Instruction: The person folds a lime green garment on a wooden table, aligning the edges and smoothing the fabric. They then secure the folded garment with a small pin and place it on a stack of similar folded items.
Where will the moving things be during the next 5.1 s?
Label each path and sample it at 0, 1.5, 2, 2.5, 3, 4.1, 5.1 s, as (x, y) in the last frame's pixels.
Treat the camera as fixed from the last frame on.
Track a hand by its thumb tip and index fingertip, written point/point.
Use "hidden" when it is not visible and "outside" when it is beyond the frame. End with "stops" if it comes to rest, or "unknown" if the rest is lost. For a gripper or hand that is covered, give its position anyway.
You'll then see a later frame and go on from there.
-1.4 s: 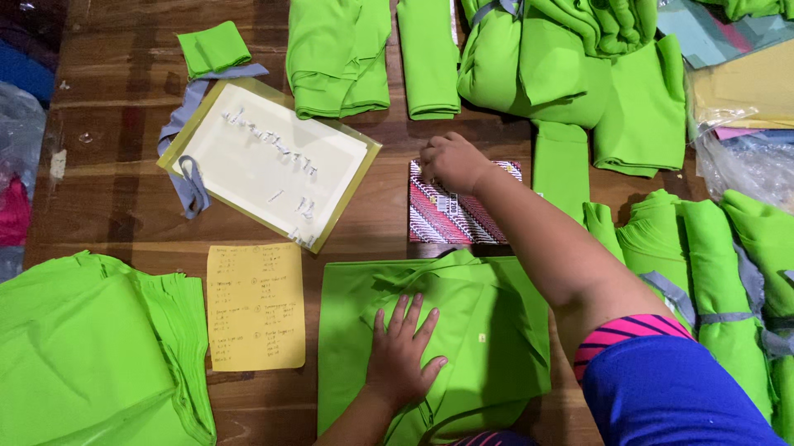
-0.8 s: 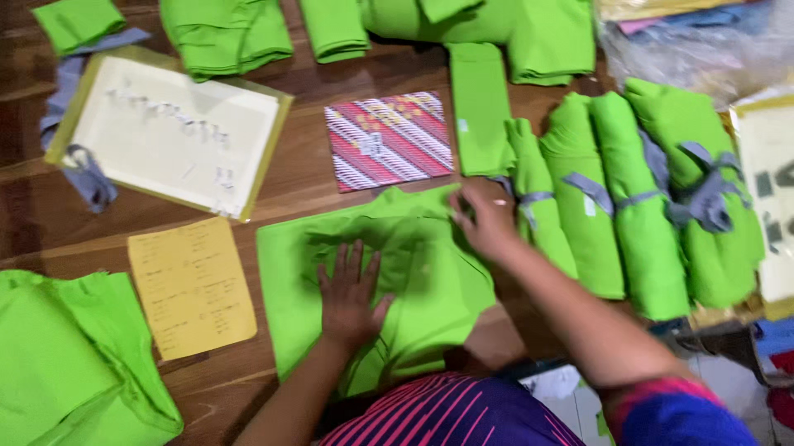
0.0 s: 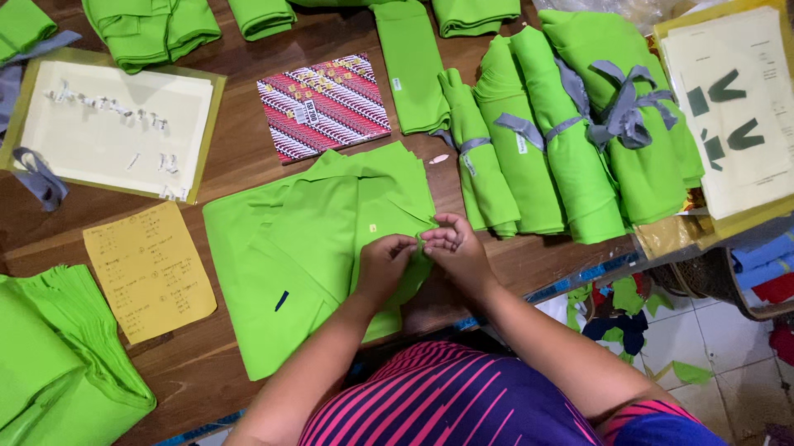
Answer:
left hand: (415, 246)/(417, 244) (301, 221)/(264, 205) (346, 241)/(322, 197) (343, 245)/(317, 196) (340, 243)/(316, 196) (338, 242)/(316, 196) (350, 234)/(333, 198)
right hand: (426, 252)/(438, 218) (386, 207)/(383, 215) (367, 182)/(366, 181) (289, 89)/(278, 86) (269, 89)/(272, 89) (278, 86)/(273, 87) (448, 236)/(455, 216)

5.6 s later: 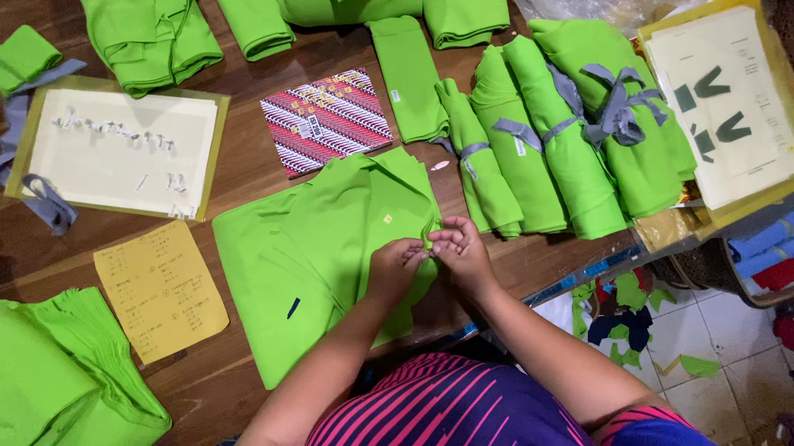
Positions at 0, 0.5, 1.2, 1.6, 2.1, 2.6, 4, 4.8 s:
left hand: (424, 253)/(422, 244) (420, 254)/(424, 249) (384, 234)/(387, 232) (281, 234)/(285, 231) (286, 228)/(284, 228) (287, 228)/(286, 229) (424, 253)/(422, 243) (399, 240)/(403, 237)
right hand: (435, 248)/(448, 221) (422, 253)/(442, 220) (442, 248)/(454, 222) (406, 234)/(393, 231) (390, 222)/(394, 220) (370, 108)/(367, 100) (461, 226)/(439, 240) (445, 250)/(429, 246)

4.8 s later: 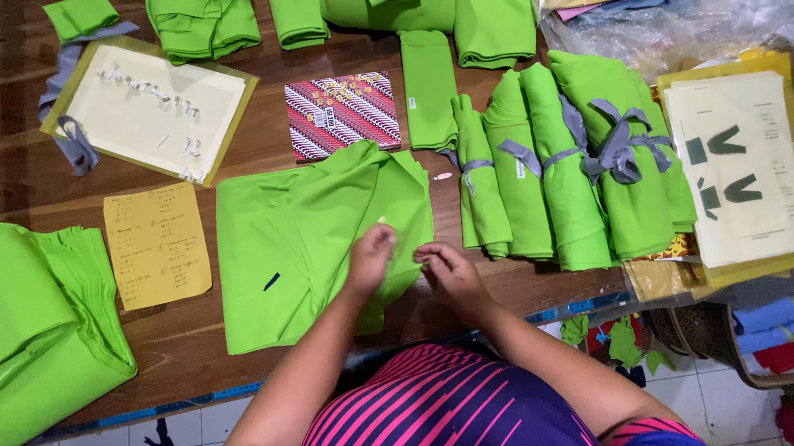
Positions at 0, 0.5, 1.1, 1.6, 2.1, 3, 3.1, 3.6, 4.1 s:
small yellow sticker: hidden hidden hidden hidden (401, 128) (452, 250) (452, 250) hidden hidden
left hand: (391, 238)/(396, 236) (285, 206)/(290, 206) (287, 204)/(294, 206) (291, 206)/(293, 205) (300, 207)/(296, 207) (417, 249)/(419, 247) (415, 247)/(418, 246) (309, 195)/(313, 191) (291, 197)/(299, 199)
right hand: (433, 255)/(418, 249) (385, 210)/(381, 210) (397, 133)/(397, 128) (372, 91)/(373, 98) (407, 118)/(407, 119) (453, 253)/(433, 251) (453, 254)/(435, 251) (426, 247)/(424, 238) (387, 227)/(384, 222)

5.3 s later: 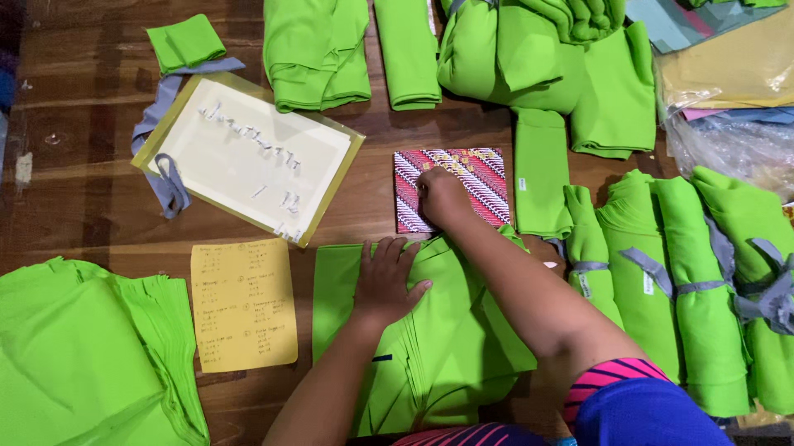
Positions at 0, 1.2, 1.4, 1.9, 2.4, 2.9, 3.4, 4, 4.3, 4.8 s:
stack of lime green fabric pieces: (416, 332) (416, 332) (416, 332) (412, 312) (417, 315) (417, 316) (421, 317) (409, 316) (417, 323) (415, 321)
small yellow sticker: hidden (470, 202) (541, 298) hidden hidden hidden hidden hidden (496, 302) (496, 296)
left hand: (428, 284)/(416, 245) (432, 279)/(415, 242) (430, 278)/(425, 245) (512, 354)/(513, 338) (512, 346)/(514, 340) (511, 346)/(507, 341) (414, 301)/(411, 302) (386, 280)/(386, 279) (398, 283)/(400, 284) (395, 285)/(395, 288)
right hand: (420, 193)/(420, 187) (480, 196)/(473, 199) (545, 306)/(547, 300) (516, 353)/(539, 336) (518, 351)/(541, 336) (515, 350)/(541, 335) (536, 352)/(556, 335) (504, 309)/(497, 304) (507, 302)/(498, 300) (500, 291)/(503, 294)

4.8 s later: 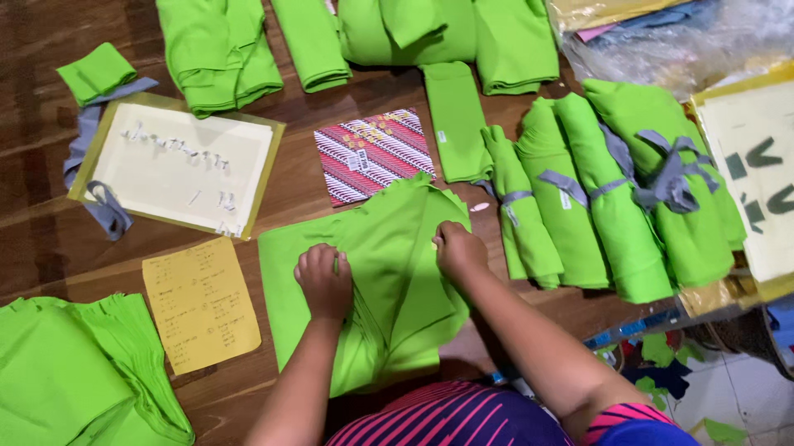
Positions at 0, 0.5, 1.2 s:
right hand: (436, 239)/(441, 241) (438, 243)/(441, 234) (396, 140)/(397, 129)

